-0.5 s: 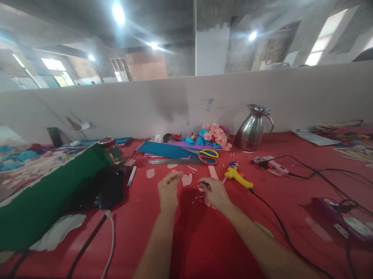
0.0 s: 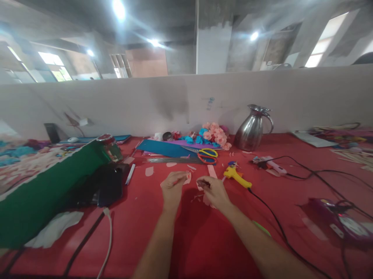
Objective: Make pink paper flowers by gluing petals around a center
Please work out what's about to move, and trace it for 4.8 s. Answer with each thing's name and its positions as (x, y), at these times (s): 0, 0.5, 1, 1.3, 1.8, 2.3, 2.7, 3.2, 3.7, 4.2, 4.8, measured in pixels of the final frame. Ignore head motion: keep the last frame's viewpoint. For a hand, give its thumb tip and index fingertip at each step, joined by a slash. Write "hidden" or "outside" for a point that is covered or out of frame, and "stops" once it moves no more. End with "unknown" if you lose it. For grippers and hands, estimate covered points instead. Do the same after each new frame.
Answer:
thin rolled pink paper flower center: (182, 177) (183, 177) (166, 166) (156, 165) (169, 167) (168, 167) (154, 168) (162, 168) (169, 169) (167, 171) (166, 172)
pink heart-shaped paper petal: (187, 179) (187, 179) (187, 179) (187, 179) (187, 179) (187, 179) (186, 180) (187, 176) (188, 171) (185, 174) (181, 177)
left hand: (187, 177)/(188, 175) (187, 176)/(188, 175) (171, 170)/(169, 169) (163, 169)/(162, 172) (177, 174)/(175, 174) (176, 172)/(176, 175) (168, 172)/(165, 172) (177, 174)/(174, 174) (182, 173)/(180, 179) stops
right hand: (200, 182)/(196, 185) (199, 185)/(194, 186) (201, 181)/(200, 177) (200, 184)/(195, 182) (189, 175)/(192, 175) (196, 171)/(193, 167) (187, 179)/(189, 180) (186, 184)/(187, 185) (188, 175)/(191, 169) (188, 173)/(188, 175) (184, 177)/(182, 180)

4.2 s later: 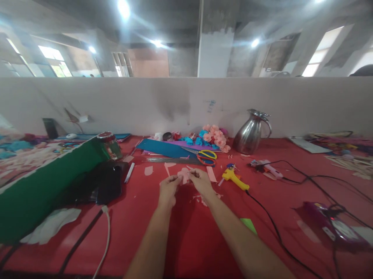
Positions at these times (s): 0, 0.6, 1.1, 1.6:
pink heart-shaped paper petal: (185, 174) (180, 177) (187, 172) (190, 167)
right hand: (188, 173)/(188, 175) (184, 177)/(182, 180) (188, 173)/(188, 175) (192, 169)/(191, 163)

